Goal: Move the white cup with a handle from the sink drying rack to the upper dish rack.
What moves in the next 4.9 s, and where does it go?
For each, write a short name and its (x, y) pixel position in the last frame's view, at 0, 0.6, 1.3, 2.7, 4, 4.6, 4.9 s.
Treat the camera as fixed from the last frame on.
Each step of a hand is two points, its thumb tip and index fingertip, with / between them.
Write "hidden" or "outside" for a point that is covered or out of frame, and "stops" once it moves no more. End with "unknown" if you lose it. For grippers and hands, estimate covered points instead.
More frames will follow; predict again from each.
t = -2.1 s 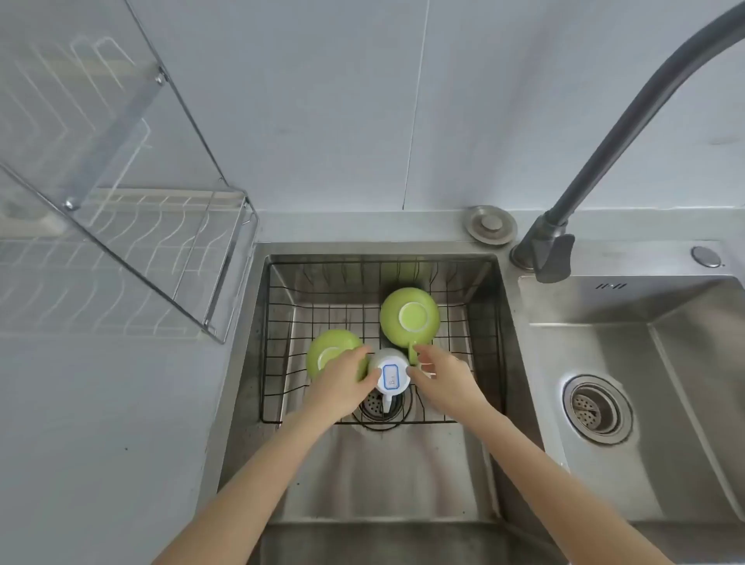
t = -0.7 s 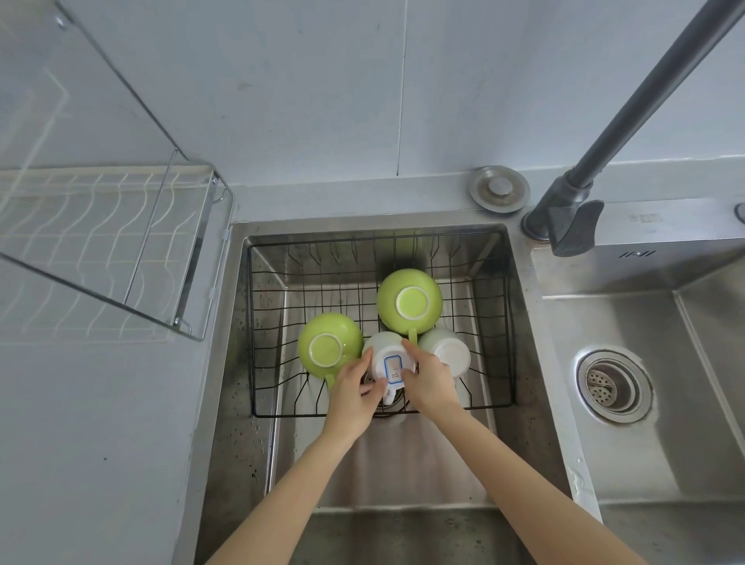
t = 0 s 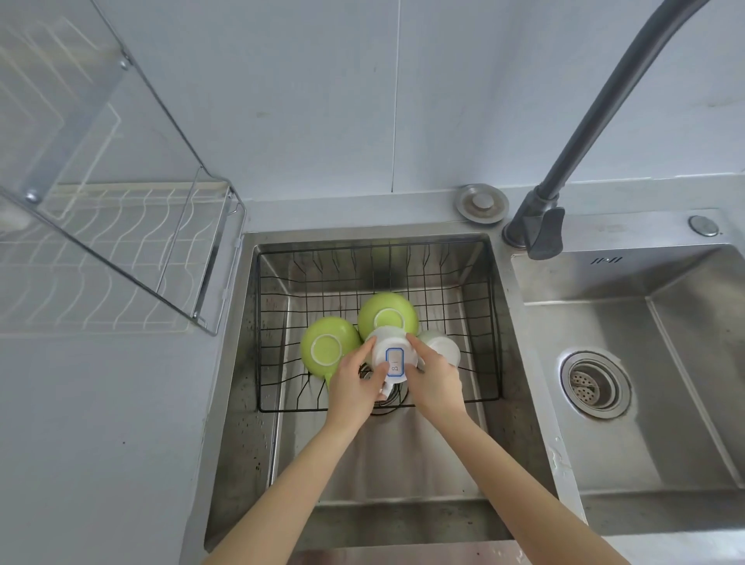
white cup with blue label: (391, 354) (389, 372) (310, 407) outside outside outside outside
left hand: (385, 362)/(376, 336) (378, 375)/(390, 360) (294, 403)/(301, 372) outside outside outside outside
right hand: (411, 359)/(406, 328) (396, 368)/(396, 340) (325, 391)/(311, 385) outside outside outside outside

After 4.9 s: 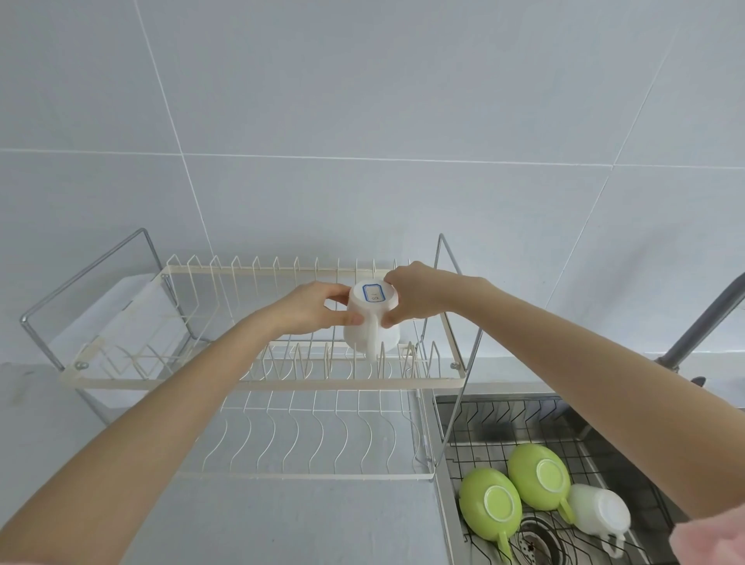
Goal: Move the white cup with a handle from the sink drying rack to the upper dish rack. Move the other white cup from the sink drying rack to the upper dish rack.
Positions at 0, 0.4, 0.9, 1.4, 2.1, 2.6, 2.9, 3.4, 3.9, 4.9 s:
plain white cup: (600, 511) (600, 511) (600, 511) (600, 511) (600, 511) (600, 511) (600, 511) (597, 505) (613, 510) (647, 492)
left hand: (362, 319)/(368, 300) (360, 318)/(363, 292) (377, 280)/(371, 228) (540, 330)/(524, 253) (654, 441)/(624, 372) (627, 502)/(589, 456) (623, 508)/(585, 481) (606, 510)/(577, 499) (621, 509)/(600, 496) (652, 486)/(630, 469)
right hand: (380, 325)/(392, 305) (379, 321)/(387, 298) (415, 292)/(405, 228) (579, 347)/(565, 270) (685, 449)/(656, 393) (646, 490)/(626, 457) (625, 495)/(609, 471) (609, 498)/(594, 479) (629, 497)/(613, 482) (677, 522)/(650, 463)

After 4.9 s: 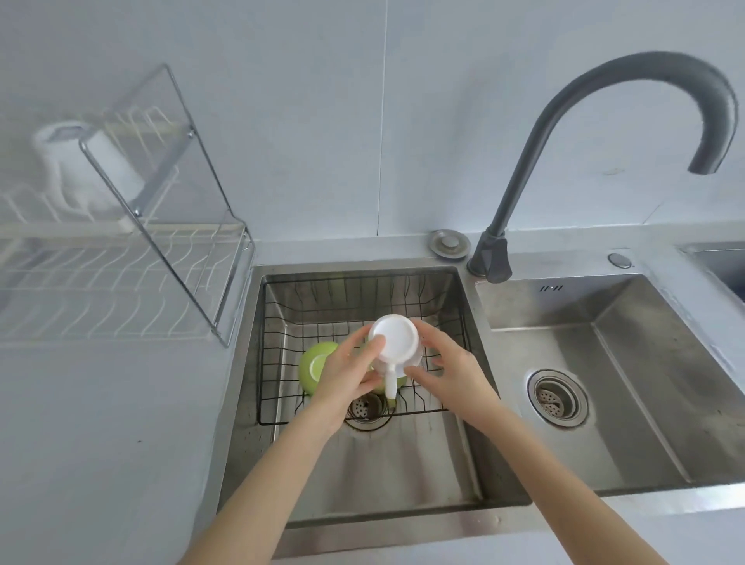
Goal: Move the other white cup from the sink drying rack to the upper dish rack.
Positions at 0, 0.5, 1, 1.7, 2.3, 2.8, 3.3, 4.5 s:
plain white cup: (395, 344) (316, 294) (92, 190) outside outside outside outside outside
left hand: (384, 336)/(383, 325) (297, 321)/(295, 269) (48, 209)/(56, 142) outside outside outside outside outside
right hand: (404, 366)/(404, 318) (328, 321)/(331, 258) (101, 211)/(79, 124) outside outside outside/(1, 150) outside/(4, 154) outside

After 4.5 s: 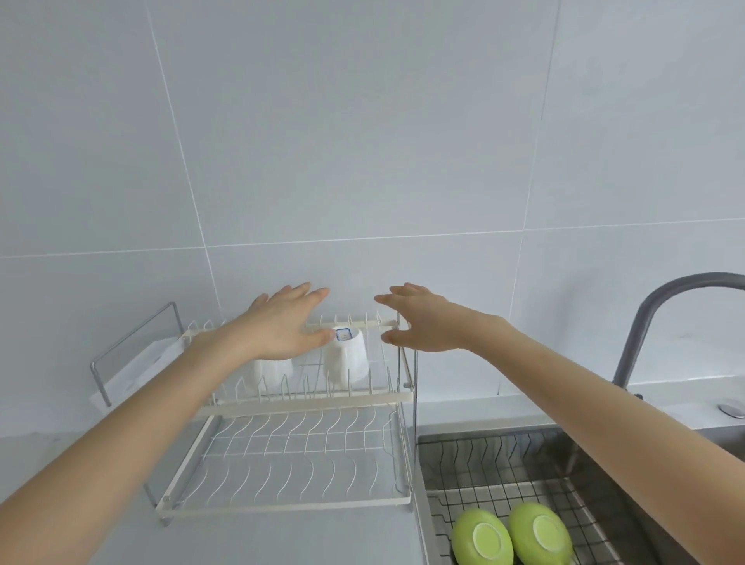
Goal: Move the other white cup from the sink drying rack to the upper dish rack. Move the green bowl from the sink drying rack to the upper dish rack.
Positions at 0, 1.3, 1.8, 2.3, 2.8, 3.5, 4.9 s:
green bowl with handle: (540, 535) (540, 535) (540, 535) (540, 535) (545, 532) (564, 530) outside
left hand: (335, 328)/(329, 281) (587, 447)/(547, 402) (565, 490)/(532, 474) (554, 521)/(526, 515) (545, 529)/(512, 515) (564, 529)/(531, 509) outside
right hand: (382, 329)/(374, 289) (612, 448)/(585, 410) (597, 489)/(580, 470) (573, 517)/(569, 511) (556, 527)/(560, 521) (573, 520)/(576, 520) outside

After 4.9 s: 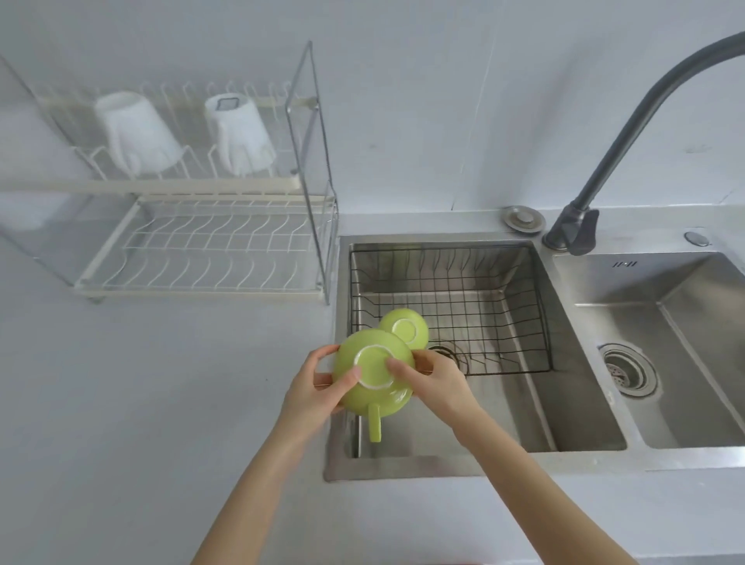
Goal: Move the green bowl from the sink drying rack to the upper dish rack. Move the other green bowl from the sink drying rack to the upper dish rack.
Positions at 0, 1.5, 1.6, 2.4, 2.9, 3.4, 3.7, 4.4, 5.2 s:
green bowl with handle: (374, 373) (270, 247) (274, 246) (282, 242) stops
left hand: (357, 368)/(342, 346) (248, 226)/(247, 224) (252, 223)/(255, 226) (262, 217)/(259, 227) (253, 221)/(249, 216) (223, 273)/(217, 233) (253, 308)/(248, 264) (384, 311)/(370, 276) (405, 322)/(394, 320)
right hand: (383, 358)/(390, 366) (267, 228)/(276, 240) (274, 226)/(279, 238) (283, 218)/(289, 234) (268, 232)/(297, 232) (245, 296)/(273, 250) (287, 326)/(312, 276) (414, 322)/(425, 283) (426, 322)/(436, 308)

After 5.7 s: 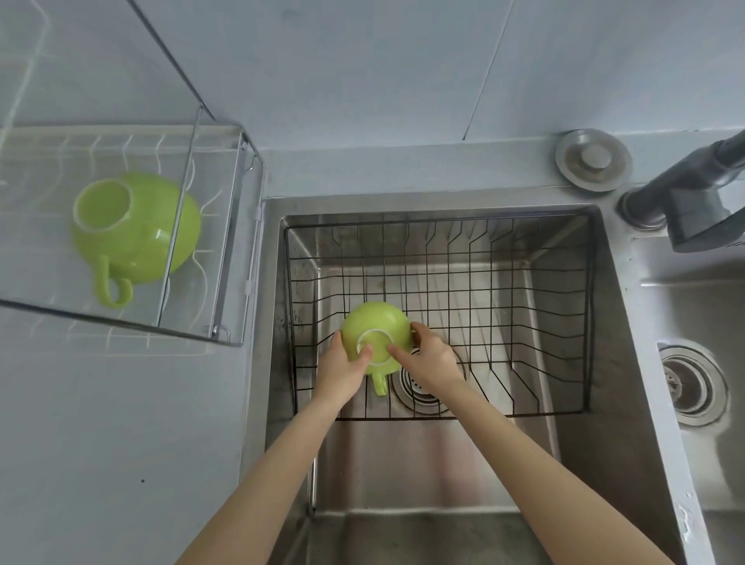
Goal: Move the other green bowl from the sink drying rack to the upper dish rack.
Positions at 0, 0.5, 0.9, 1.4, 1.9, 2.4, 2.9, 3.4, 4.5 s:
green bowl with handle: (377, 338) (382, 342) (387, 352) (352, 403) (212, 461) (64, 421) outside outside outside
left hand: (369, 342)/(356, 335) (372, 348)/(351, 330) (371, 372)/(347, 340) (319, 447)/(294, 397) outside/(107, 484) outside outside outside outside
right hand: (387, 343)/(408, 323) (395, 351)/(416, 331) (402, 378)/(424, 349) (365, 451)/(393, 409) (178, 529)/(244, 461) outside/(86, 415) outside/(0, 309) outside outside

